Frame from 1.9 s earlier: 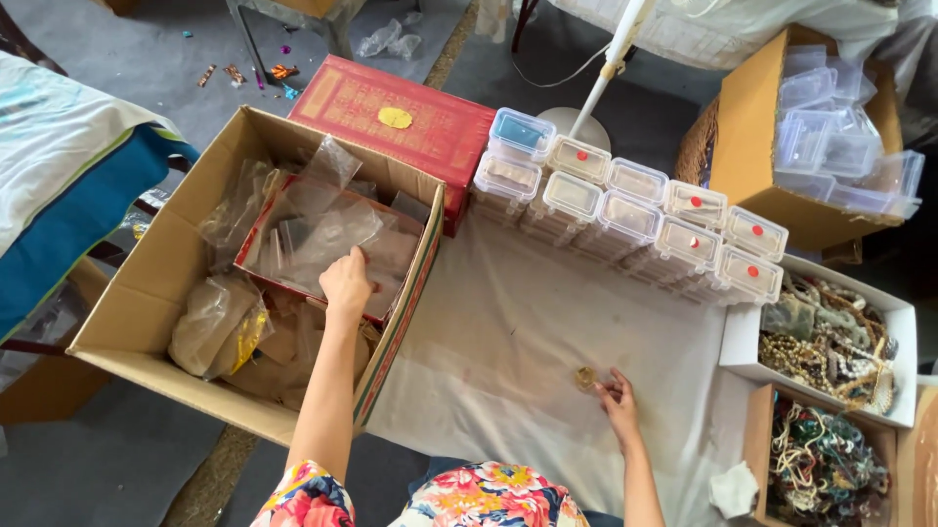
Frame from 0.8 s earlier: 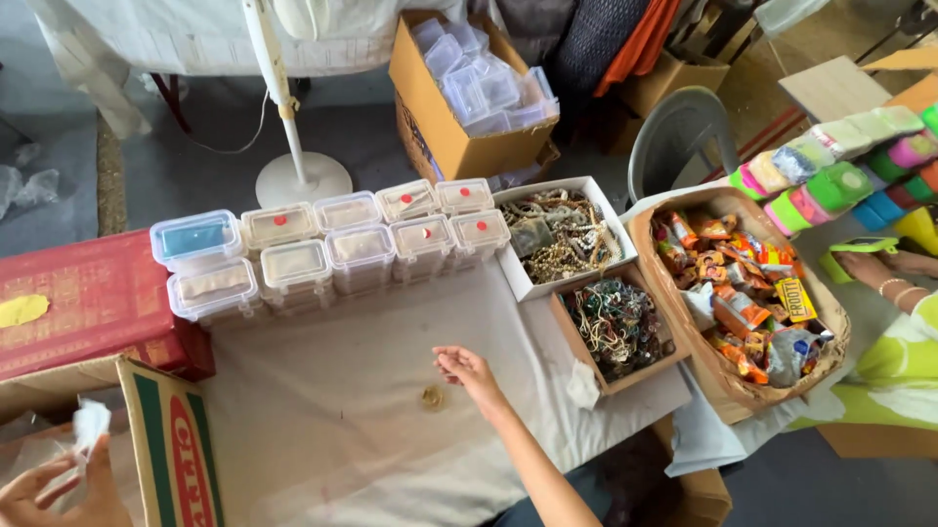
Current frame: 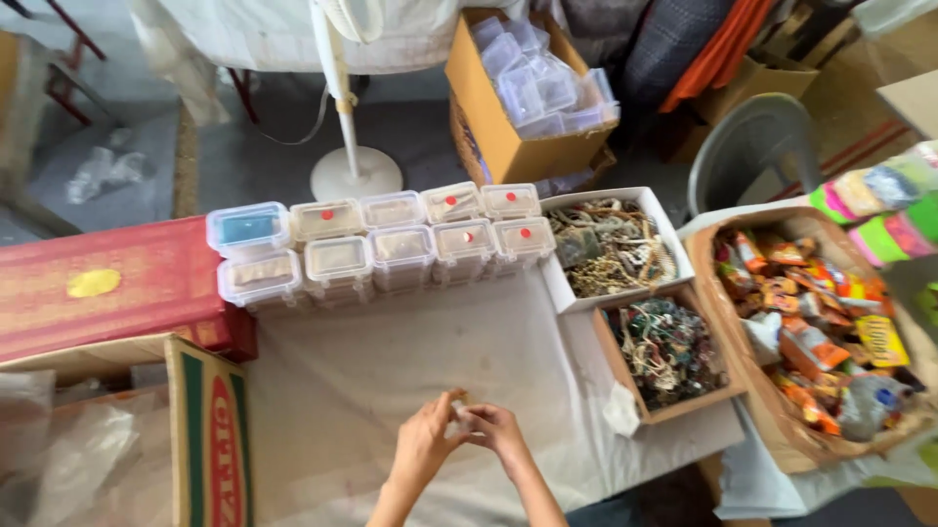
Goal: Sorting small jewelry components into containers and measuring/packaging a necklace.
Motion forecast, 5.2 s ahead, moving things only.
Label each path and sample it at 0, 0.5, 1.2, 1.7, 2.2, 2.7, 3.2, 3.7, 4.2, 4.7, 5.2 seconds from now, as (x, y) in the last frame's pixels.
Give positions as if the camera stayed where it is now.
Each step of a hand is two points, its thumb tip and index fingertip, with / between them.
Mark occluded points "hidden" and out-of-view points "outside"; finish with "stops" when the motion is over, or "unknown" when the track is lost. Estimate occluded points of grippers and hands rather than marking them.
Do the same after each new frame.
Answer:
small clear zip bag: (462, 417) (451, 419) (454, 410) (455, 408) (445, 415) (419, 392) (420, 395) (421, 400) (447, 420) (449, 419) (453, 413)
left hand: (469, 433)/(460, 395) (462, 436)/(444, 385) (470, 432)/(461, 389) (472, 432)/(456, 390) (462, 429)/(448, 393) (435, 407)/(410, 385) (436, 407)/(410, 382) (435, 415)/(411, 385) (453, 438)/(438, 401) (459, 435)/(444, 398) (465, 435)/(446, 397)
right hand: (468, 414)/(463, 412) (460, 413)/(453, 409) (468, 414)/(457, 406) (460, 412)/(459, 405) (460, 417)/(453, 412) (478, 394)/(472, 377) (464, 419)/(449, 402) (463, 430)/(448, 413) (464, 406)/(459, 390) (462, 414)/(461, 404) (468, 418)/(468, 398)

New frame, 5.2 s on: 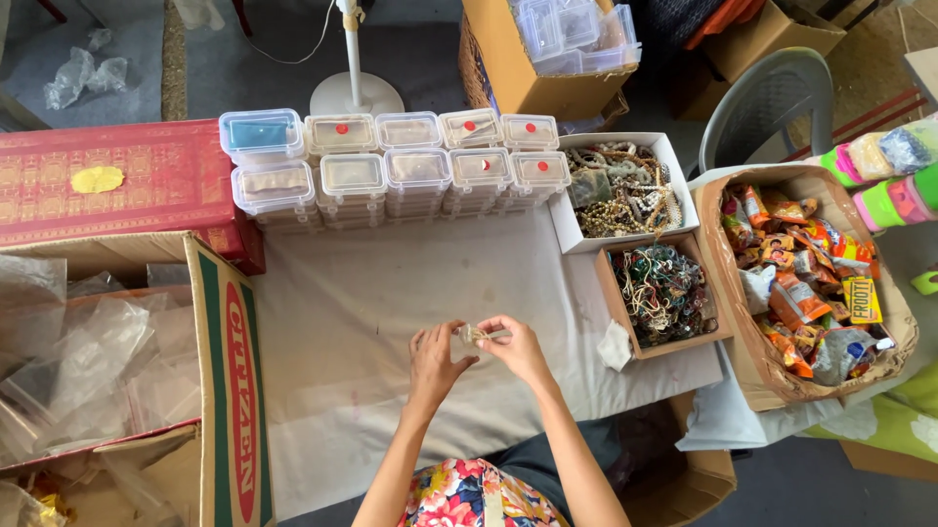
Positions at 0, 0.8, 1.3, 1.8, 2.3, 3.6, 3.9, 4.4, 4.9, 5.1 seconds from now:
small clear zip bag: (465, 340) (464, 342) (477, 325) (482, 317) (484, 305) (457, 326) (457, 318) (460, 329) (464, 322) (458, 321)
left hand: (475, 360)/(460, 323) (478, 358)/(460, 323) (455, 353)/(432, 311) (373, 364)/(373, 334) (392, 375)/(396, 349) (407, 365)/(408, 341) (438, 333)/(426, 295) (456, 337)/(454, 338) (454, 331)/(454, 328) (452, 329)/(452, 327)
right hand: (479, 345)/(480, 327) (478, 331)/(475, 327) (479, 339)/(482, 334) (478, 327)/(482, 320) (484, 311)/(487, 310) (477, 318)/(474, 319) (467, 324)/(463, 324) (471, 332)/(469, 331) (472, 330)/(477, 307) (472, 331)/(471, 315)

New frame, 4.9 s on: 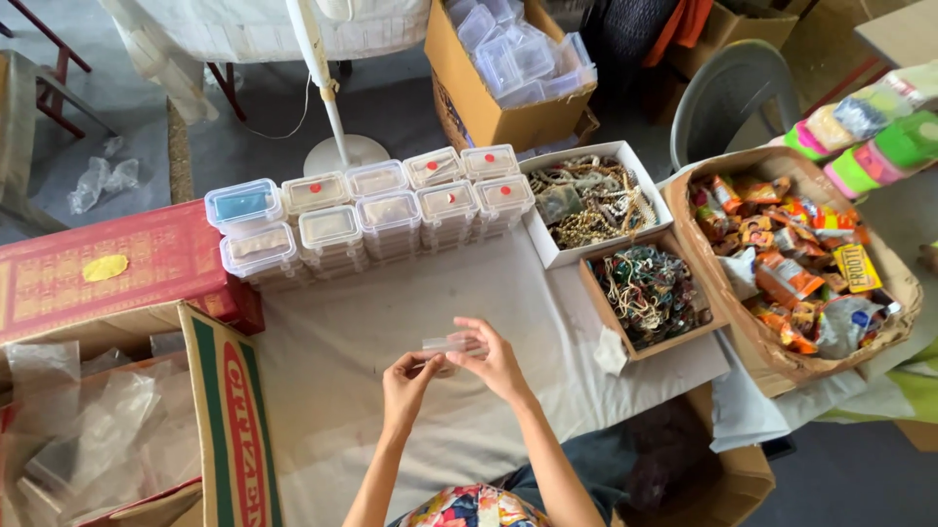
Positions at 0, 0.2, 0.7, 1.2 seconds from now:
left hand: (439, 359)/(440, 355) (436, 356)/(438, 354) (455, 375)/(446, 347) (435, 361)/(429, 362)

